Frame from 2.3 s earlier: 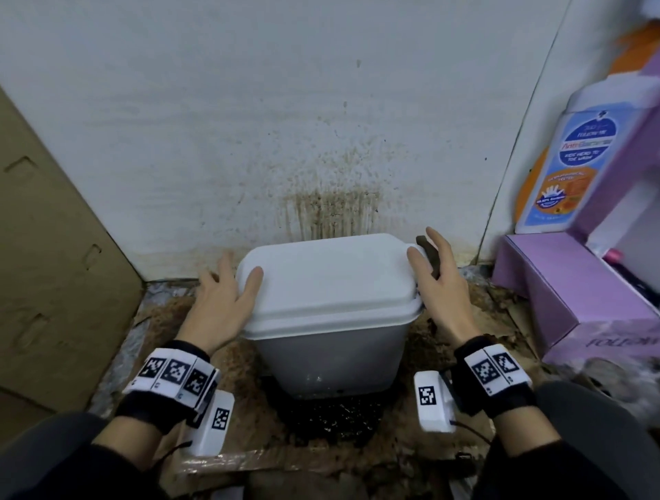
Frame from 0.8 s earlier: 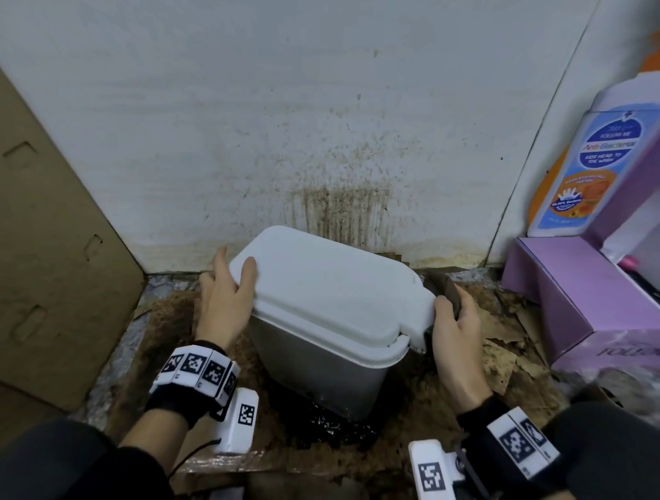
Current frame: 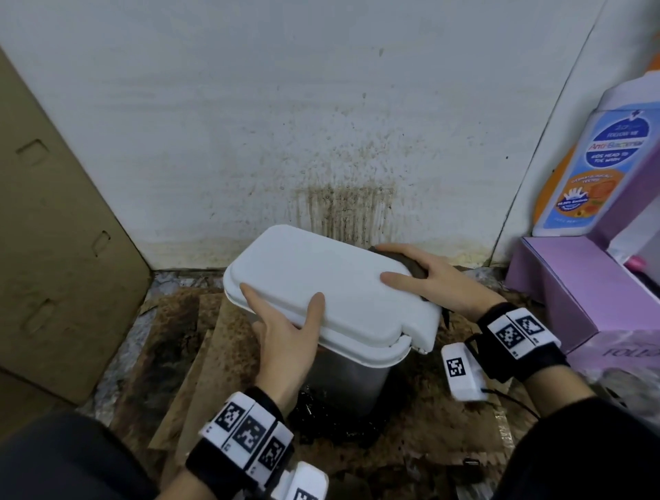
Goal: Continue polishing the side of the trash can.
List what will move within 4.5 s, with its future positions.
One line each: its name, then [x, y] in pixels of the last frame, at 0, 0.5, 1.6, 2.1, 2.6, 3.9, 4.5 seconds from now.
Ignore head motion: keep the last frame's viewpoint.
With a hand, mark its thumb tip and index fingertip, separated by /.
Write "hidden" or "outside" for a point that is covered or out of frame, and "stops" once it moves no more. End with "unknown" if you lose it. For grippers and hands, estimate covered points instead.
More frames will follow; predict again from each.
grey trash can with white lid: [332, 309] [340, 311] [330, 314] [323, 311] [275, 304] stops
dark brown polishing cloth: [404, 262] [418, 273] [398, 306] [375, 292] [335, 294] [350, 362] [299, 306]
left hand: [323, 291]/[237, 278] [314, 291]/[250, 269] [302, 260]/[288, 235] [323, 275]/[310, 247] [309, 287]/[294, 253] [284, 293]/[272, 256] [270, 294]/[256, 257]
right hand: [384, 269]/[375, 244] [389, 279]/[385, 253] [391, 308]/[399, 288] [376, 303]/[376, 283] [345, 303]/[342, 281] [354, 366]/[357, 347] [300, 335]/[301, 302]

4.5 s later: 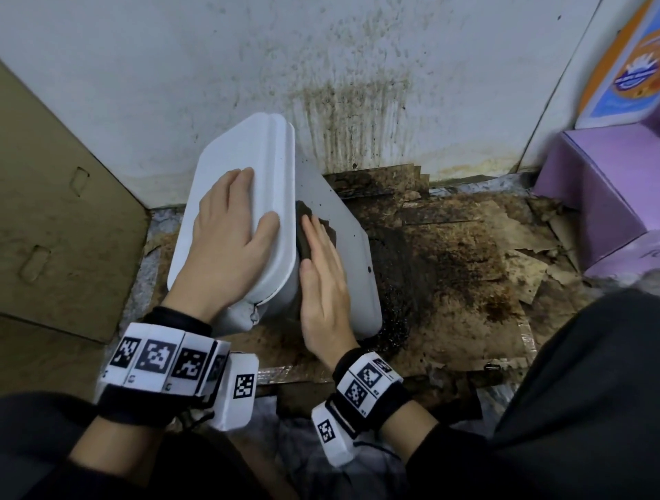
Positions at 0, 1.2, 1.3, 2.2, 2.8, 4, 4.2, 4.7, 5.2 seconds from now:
grey trash can with white lid: [280, 227] [267, 229] [268, 230] [269, 233] [267, 230] [261, 230] [258, 231] [261, 232] [260, 226]
dark brown polishing cloth: [307, 227] [290, 228] [288, 225] [351, 266] [290, 225] [286, 207] [284, 186] [285, 169] [284, 189]
left hand: [270, 212]/[249, 172] [246, 216]/[218, 174] [248, 216]/[220, 173] [250, 214]/[223, 171] [252, 216]/[225, 171] [250, 213]/[224, 172] stops
right hand: [312, 259]/[309, 222] [290, 256]/[289, 217] [282, 253]/[283, 214] [355, 281]/[355, 256] [299, 263]/[296, 225] [280, 241]/[277, 202] [276, 214]/[275, 179] [282, 170]/[287, 144] [280, 219]/[279, 181]

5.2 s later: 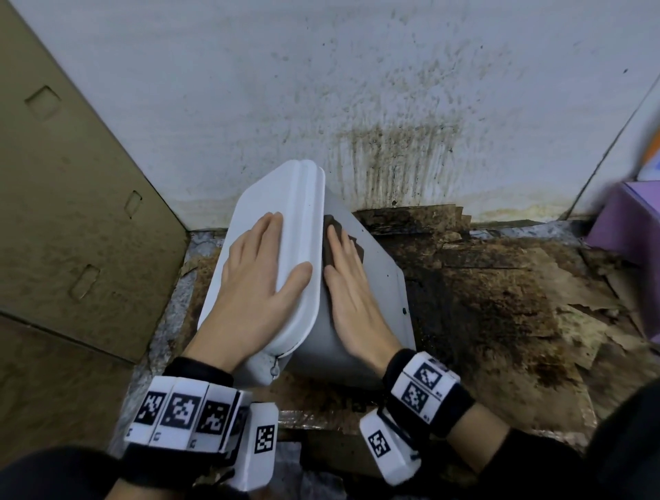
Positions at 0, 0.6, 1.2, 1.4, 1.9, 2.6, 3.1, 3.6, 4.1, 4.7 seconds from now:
dark brown polishing cloth: [336, 235] [375, 260] [384, 274] [342, 239] [368, 264] [349, 236] [385, 274] [361, 257] [346, 253] [379, 283]
right hand: [330, 265]/[331, 226] [374, 269]/[377, 245] [383, 268]/[388, 251] [339, 225]/[340, 204] [371, 265]/[373, 239] [344, 220]/[348, 201] [387, 278]/[388, 255] [360, 256]/[367, 232] [350, 262]/[350, 230] [378, 286]/[382, 259]

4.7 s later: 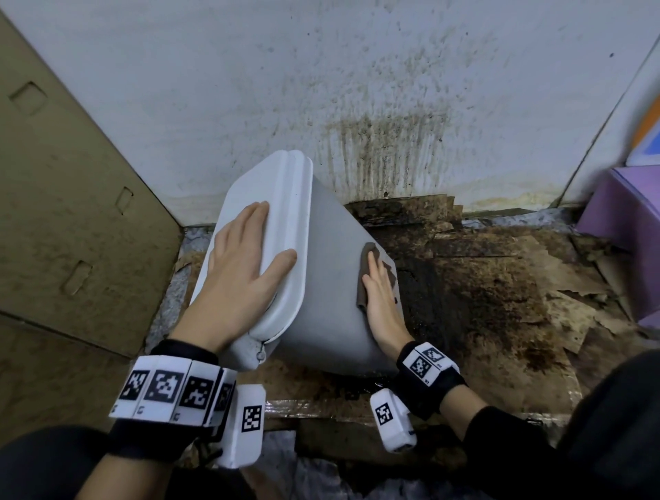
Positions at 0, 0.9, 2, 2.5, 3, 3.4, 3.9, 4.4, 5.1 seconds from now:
grey trash can with white lid: [301, 263] [304, 265] [304, 267] [303, 267] [300, 266] [307, 267] [308, 263] [345, 263] [377, 269]
dark brown polishing cloth: [368, 272] [384, 307] [379, 314] [353, 265] [324, 207] [330, 169] [344, 243] [418, 231] [447, 218]
left hand: [288, 250]/[265, 202] [291, 252]/[269, 201] [295, 251]/[270, 201] [298, 248]/[276, 201] [287, 244]/[290, 220] [300, 242]/[295, 196] [313, 243]/[311, 201] [409, 235]/[383, 188] [329, 227]/[316, 227]
right hand: [367, 275]/[371, 249] [389, 317]/[386, 289] [385, 321]/[382, 297] [367, 274]/[358, 250] [321, 207]/[330, 178] [319, 166]/[336, 141] [342, 257]/[350, 210] [421, 247]/[418, 216] [426, 227]/[443, 198]

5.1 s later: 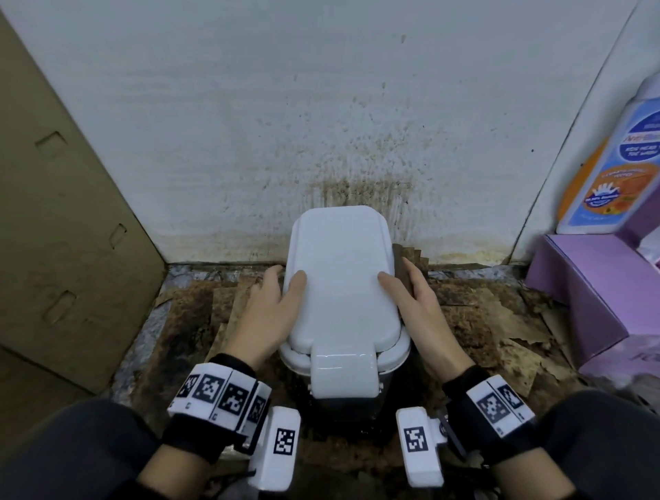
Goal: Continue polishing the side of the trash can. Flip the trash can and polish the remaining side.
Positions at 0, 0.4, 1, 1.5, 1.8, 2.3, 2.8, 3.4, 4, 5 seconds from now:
dark brown polishing cloth: [400, 268] [405, 275] [396, 294] [404, 252] [405, 228] [413, 228] [457, 260] [446, 248] [444, 243] [456, 285]
left hand: [304, 270]/[295, 270] [324, 278]/[301, 269] [317, 266]/[307, 246] [297, 279]/[273, 268] [296, 296]/[262, 282] [289, 288]/[281, 277] [294, 261]/[289, 249] [273, 275]/[264, 265] [291, 293]/[256, 276] [277, 255]/[256, 229]
right hand: [383, 274]/[398, 252] [373, 283]/[402, 253] [354, 296]/[410, 272] [372, 247]/[411, 231] [381, 224]/[401, 210] [388, 228]/[402, 211] [425, 249]/[457, 237] [432, 241]/[436, 226] [423, 243]/[428, 226] [451, 276]/[453, 266]

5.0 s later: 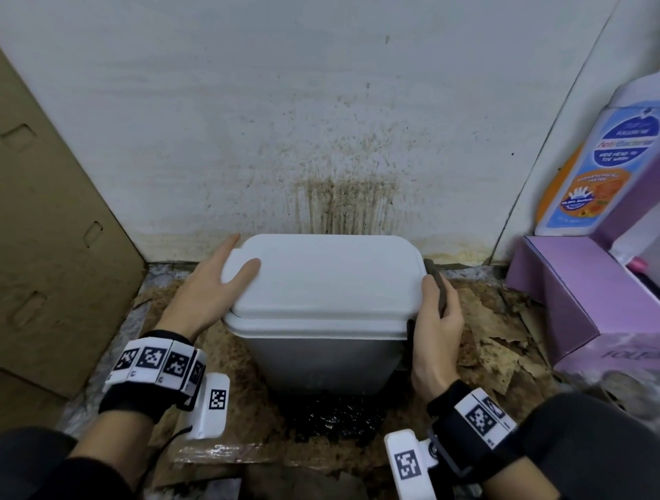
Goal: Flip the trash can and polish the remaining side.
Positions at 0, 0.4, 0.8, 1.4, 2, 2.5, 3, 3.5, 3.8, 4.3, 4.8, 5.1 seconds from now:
grey trash can with white lid: [325, 307] [328, 309] [309, 302] [265, 293] [256, 291] stops
dark brown polishing cloth: [435, 287] [426, 283] [410, 264] [348, 246] [349, 261] [291, 236] [341, 303] [308, 269] [304, 267] [343, 311] [289, 269] [329, 293]
left hand: [256, 256]/[236, 230] [252, 258]/[236, 234] [336, 264]/[331, 228] [329, 246]/[310, 216] [277, 241]/[275, 204] [275, 238]/[275, 208] [274, 238]/[276, 208] [283, 243]/[284, 211] [282, 243]/[282, 212] [273, 240]/[276, 210] stops
right hand: [430, 278]/[433, 268] [431, 274]/[417, 268] [412, 267]/[408, 248] [351, 253]/[356, 227] [362, 252]/[361, 237] [291, 255]/[298, 228] [346, 308]/[349, 287] [320, 272]/[319, 241] [317, 283]/[318, 250] [351, 318]/[352, 292] [300, 259]/[299, 226] [338, 298]/[338, 272]

